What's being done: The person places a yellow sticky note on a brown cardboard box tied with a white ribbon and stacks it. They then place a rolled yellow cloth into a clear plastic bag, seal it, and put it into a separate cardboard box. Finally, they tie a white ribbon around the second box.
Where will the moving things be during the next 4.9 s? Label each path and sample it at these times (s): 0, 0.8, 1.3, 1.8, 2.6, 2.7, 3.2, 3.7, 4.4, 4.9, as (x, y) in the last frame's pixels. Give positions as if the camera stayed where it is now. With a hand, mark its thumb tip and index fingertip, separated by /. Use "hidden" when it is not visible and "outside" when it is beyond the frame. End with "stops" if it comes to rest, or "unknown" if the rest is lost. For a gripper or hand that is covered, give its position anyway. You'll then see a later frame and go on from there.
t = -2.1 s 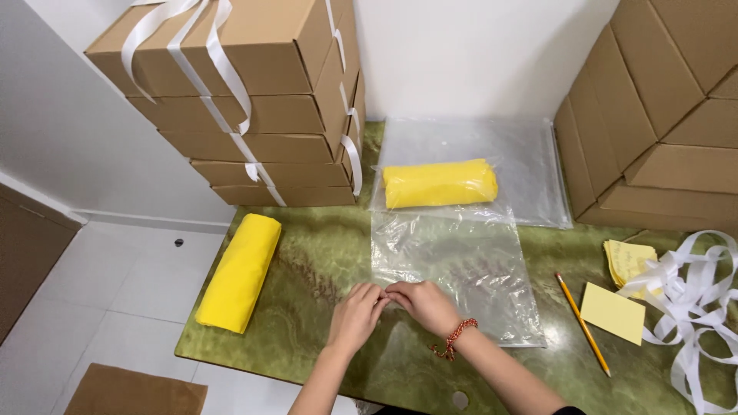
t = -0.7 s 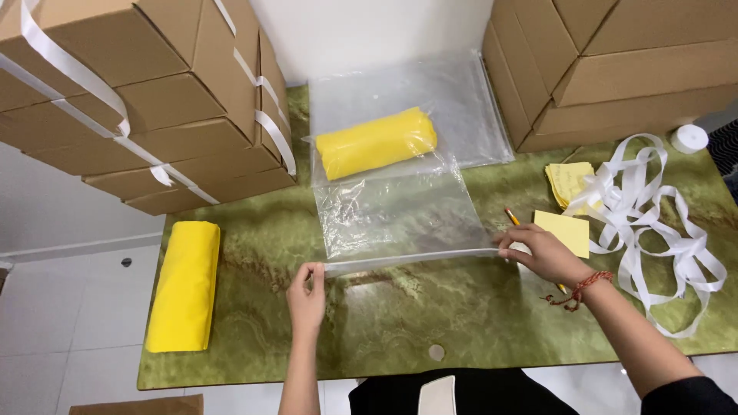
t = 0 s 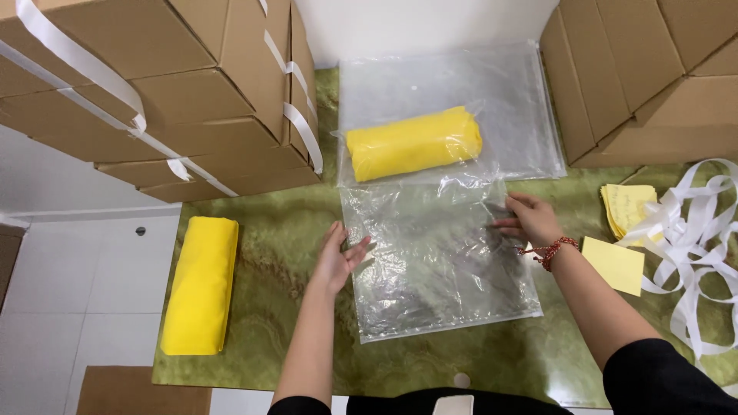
clear plastic bag with rolled yellow cloth: (422, 184) (419, 141) (440, 225) (441, 245) (441, 248) (441, 248) (437, 254) (433, 250) (447, 250) (449, 263)
left hand: (341, 224)/(338, 224) (320, 128)/(327, 132) (352, 271)/(359, 255) (362, 298)/(363, 299) (362, 285)/(363, 285) (364, 279)/(363, 278) (358, 285)/(352, 271) (362, 279)/(360, 272) (383, 229)/(381, 241) (383, 232)/(377, 233)
right hand: (506, 199)/(511, 197) (525, 105)/(516, 111) (556, 251)/(546, 255) (522, 291)/(526, 292) (514, 219)/(519, 229) (509, 218)/(515, 225) (521, 228)/(521, 218) (508, 213)/(509, 204) (499, 213)/(500, 218) (493, 206)/(497, 206)

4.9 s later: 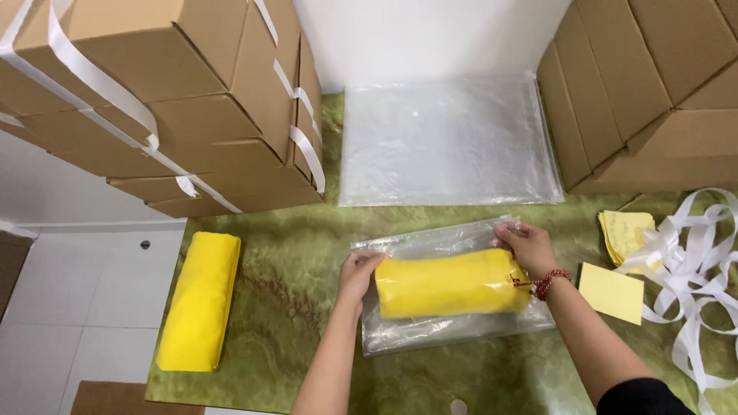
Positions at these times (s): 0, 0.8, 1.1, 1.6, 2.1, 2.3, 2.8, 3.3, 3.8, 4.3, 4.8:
left hand: (384, 251)/(378, 252) (370, 272)/(368, 274) (372, 274)/(369, 274) (360, 270)/(361, 272) (360, 266)/(358, 270) (368, 262)/(359, 264) (360, 267)/(353, 265) (451, 255)/(441, 239) (435, 269)/(423, 248) (443, 271)/(426, 246) (445, 271)/(426, 244)
right hand: (494, 227)/(498, 227) (526, 255)/(525, 263) (527, 265)/(526, 269) (525, 276)/(527, 277) (530, 264)/(527, 269) (514, 242)/(517, 251) (522, 240)/(522, 246) (508, 213)/(511, 215) (460, 247)/(461, 236) (447, 254)/(449, 243) (444, 252)/(446, 239)

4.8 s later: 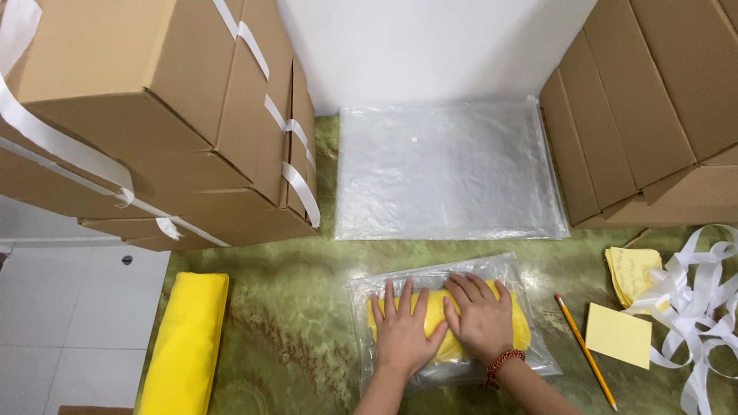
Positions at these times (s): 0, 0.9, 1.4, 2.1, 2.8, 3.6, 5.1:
clear plastic bag with rolled yellow cloth: (446, 323) (443, 328) (459, 348) stops
brown cardboard box: (698, 69) (698, 69) (698, 69) outside outside (521, 154) (487, 215)
left hand: (446, 322)/(425, 289) (434, 384)/(426, 327) (484, 345)/(466, 301) (581, 280)/(578, 256) (730, 208)/(603, 126) (345, 241)/(350, 221) (343, 262)/(363, 255)
right hand: (445, 301)/(446, 284) (481, 368)/(488, 326) (522, 317)/(537, 272) outside outside (568, 296)/(578, 275) (554, 81)/outside

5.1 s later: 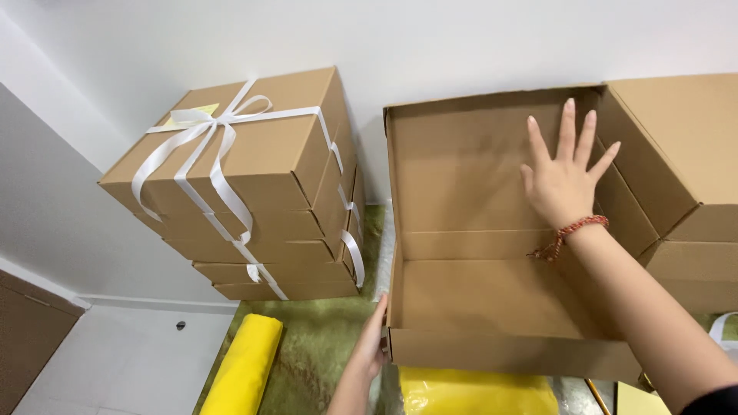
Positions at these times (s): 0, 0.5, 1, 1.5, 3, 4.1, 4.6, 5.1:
clear plastic bag with rolled yellow cloth: (475, 393) (475, 393) (473, 397) (454, 399) outside outside outside (506, 411)
brown cardboard box: (502, 277) (504, 249) (503, 257) (506, 264) (485, 316) stops
left hand: (382, 295)/(398, 299) (374, 292)/(377, 277) (369, 308)/(377, 283) (378, 320)/(382, 293) (398, 400)/(382, 378) outside outside (414, 386)/(418, 377)
right hand: (527, 172)/(533, 123) (629, 390)/(621, 386) (509, 379)/(533, 393) (494, 391)/(513, 407) outside outside outside (628, 400)/(618, 375)

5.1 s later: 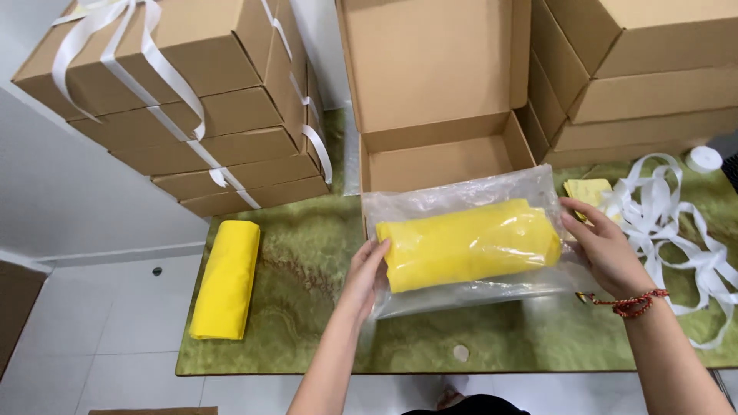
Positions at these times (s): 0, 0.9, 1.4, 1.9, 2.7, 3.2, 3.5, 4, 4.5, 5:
clear plastic bag with rolled yellow cloth: (467, 243) (447, 189) (448, 191) (448, 191) (448, 191) hidden hidden hidden hidden hidden
brown cardboard box: (444, 150) (444, 150) (451, 152) (450, 160) (470, 156) (460, 176) (456, 186) (464, 160) (477, 99) (474, 82)
left hand: (389, 245)/(392, 241) (400, 194)/(386, 193) (381, 192)/(383, 185) (370, 226)/(364, 218) (329, 202)/(338, 191) (332, 217)/(347, 210) (371, 245)/(376, 232) (343, 206)/(366, 197) (328, 101)/(339, 94) (332, 86)/(341, 83)
right hand: (564, 220)/(557, 207) (490, 178)/(511, 157) (512, 77)/(527, 63) (504, 99)/(517, 86) (600, 97)/(616, 42) (582, 218)/(568, 218) (555, 243)/(545, 241) (586, 190)/(564, 173) (623, 61)/(588, 56) (622, 32)/(584, 34)

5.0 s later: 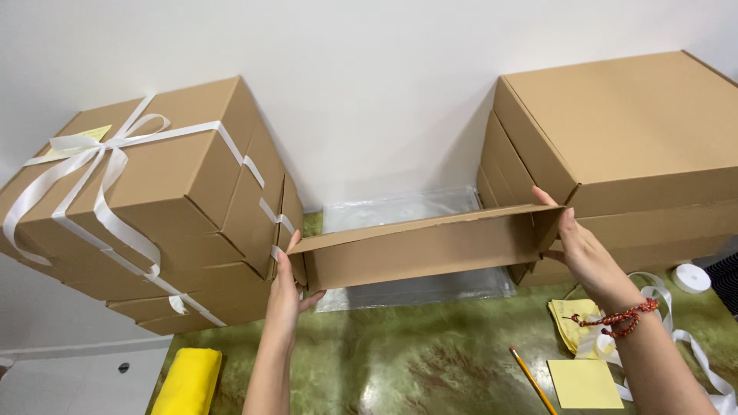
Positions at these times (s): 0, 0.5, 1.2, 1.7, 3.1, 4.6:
brown cardboard box: (424, 248) (418, 239) (426, 283) (418, 322) (413, 350) (413, 350)
yellow pencil: (533, 380) (533, 380) (533, 380) (533, 380) (546, 393) outside
long white ribbon: (669, 340) (669, 340) (669, 340) (669, 340) (669, 340) (525, 373)
left hand: (279, 250)/(297, 230) (288, 255)/(296, 228) (300, 307)/(315, 304) (327, 368)/(329, 364) (465, 363)/(474, 353) (208, 364)/(235, 354)
right hand: (566, 207)/(534, 189) (562, 202)/(527, 189) (556, 271)/(523, 271) (524, 362)/(515, 355) outside (502, 343)/(500, 338)

